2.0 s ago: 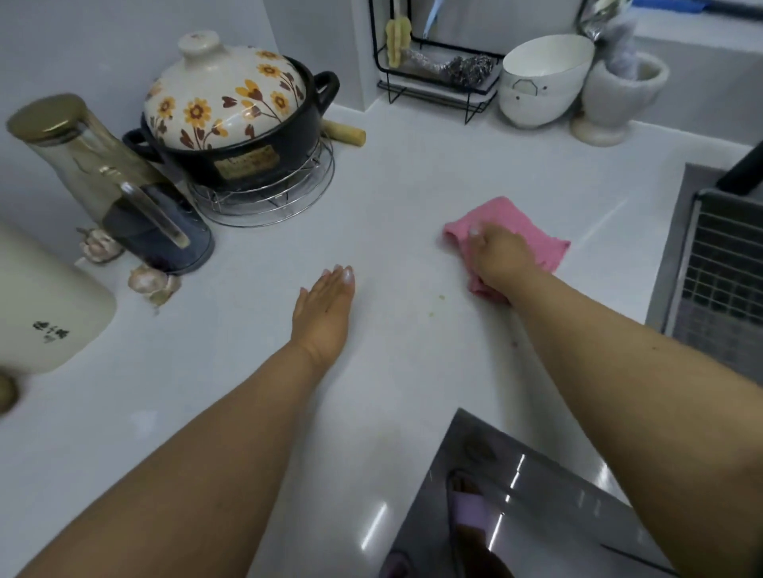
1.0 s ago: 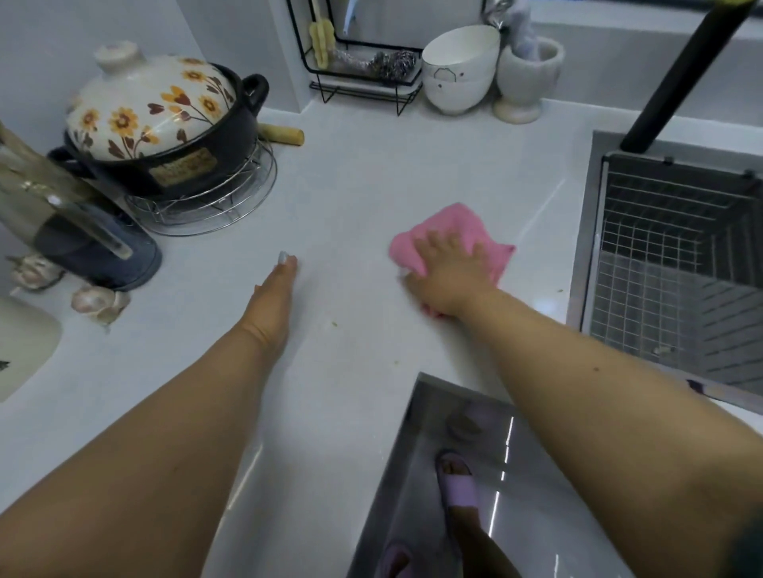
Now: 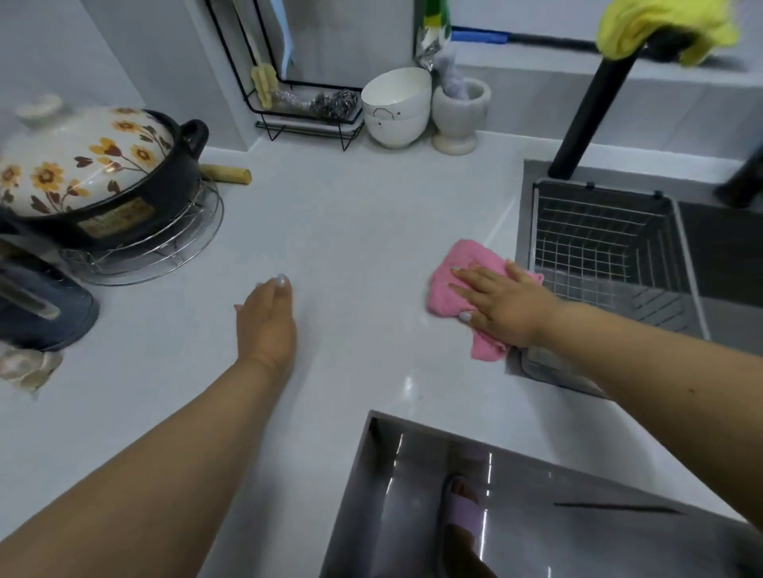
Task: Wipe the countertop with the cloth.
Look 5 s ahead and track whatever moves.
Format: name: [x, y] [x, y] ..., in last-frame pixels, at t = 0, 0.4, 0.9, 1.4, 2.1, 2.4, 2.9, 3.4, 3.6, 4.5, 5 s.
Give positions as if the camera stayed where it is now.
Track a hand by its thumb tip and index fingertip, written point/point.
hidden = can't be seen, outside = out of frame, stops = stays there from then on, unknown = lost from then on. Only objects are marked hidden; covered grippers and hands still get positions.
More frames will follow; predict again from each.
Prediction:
pink cloth: [475, 292] [497, 225] [509, 194] [440, 287] [480, 384] [551, 407] outside outside outside outside outside
wire sink basket: [610, 272] [610, 272] [610, 272] [610, 272] [610, 272] [610, 272] [645, 289] [595, 288] [589, 288] [598, 278] [598, 278]
left hand: [275, 276]/[287, 280] [411, 249]/[402, 240] [424, 250]/[406, 243] [381, 268]/[393, 277] [418, 321]/[422, 325] [463, 321]/[464, 323] [634, 312]/[625, 326] [645, 353]/[586, 391] [657, 319]/[601, 348] outside outside
right hand: [460, 314]/[446, 280] [478, 238]/[473, 213] [490, 205]/[487, 179] [414, 300]/[404, 281] [474, 411]/[456, 395] [552, 440]/[528, 424] outside/[726, 445] outside outside outside outside

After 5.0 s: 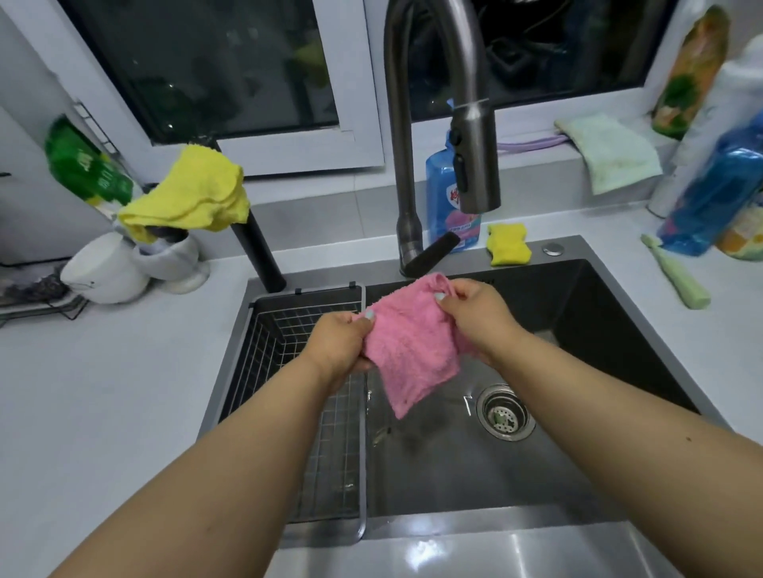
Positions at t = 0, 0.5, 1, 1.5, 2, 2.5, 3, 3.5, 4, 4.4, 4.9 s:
pink cloth: [412, 340] [359, 316] [340, 270] [299, 254] [367, 243] [364, 262] [433, 326] [542, 293] [587, 240] [576, 215] [534, 242]
yellow and green sponge: [508, 244] [508, 244] [508, 244] [508, 244] [508, 244] [508, 244] [508, 244] [508, 244] [507, 238] [507, 233] [514, 208]
left hand: [370, 314]/[374, 331] [351, 300]/[362, 304] [289, 284]/[298, 294] [265, 311]/[264, 297] [264, 311]/[265, 295] [267, 310]/[264, 294] [289, 300]/[281, 310] [477, 312]/[478, 300] [529, 269]/[527, 244] [521, 248]/[520, 241] [517, 190]/[526, 187]
right hand: [434, 292]/[425, 291] [381, 281]/[359, 304] [341, 257]/[345, 240] [282, 280]/[285, 266] [346, 260]/[360, 255] [357, 271]/[360, 293] [461, 306]/[420, 313] [570, 271]/[527, 278] [596, 233]/[585, 227] [586, 215]/[580, 201] [505, 255]/[502, 236]

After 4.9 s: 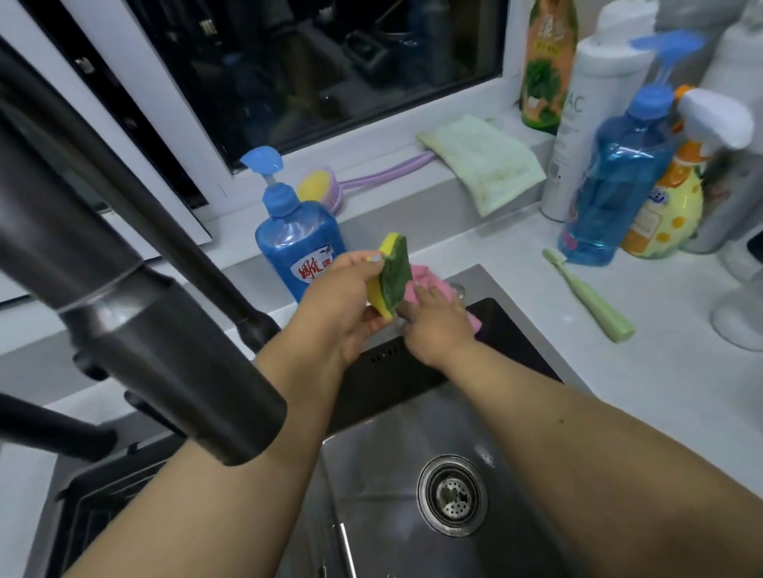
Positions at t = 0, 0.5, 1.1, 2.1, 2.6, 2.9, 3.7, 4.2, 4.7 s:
pink cloth: [432, 293] [382, 312] [323, 343] [492, 310] [493, 324] [498, 362] [528, 365] [640, 390] [631, 367]
yellow and green sponge: [390, 274] [349, 286] [328, 286] [433, 292] [407, 313] stops
left hand: [381, 261]/[389, 258] [340, 272]/[342, 277] [315, 275]/[316, 276] [412, 320]/[426, 315] [445, 309]/[444, 317] [445, 326]/[458, 333] [520, 337]/[519, 343] [586, 342]/[593, 349] [487, 352]/[471, 320]
right hand: [402, 321]/[395, 292] [359, 348]/[357, 316] [324, 386]/[310, 369] [499, 292]/[482, 290] [527, 271]/[471, 301] [549, 294]/[466, 336] [537, 404]/[528, 379] [666, 380]/[668, 374] [660, 364]/[658, 346]

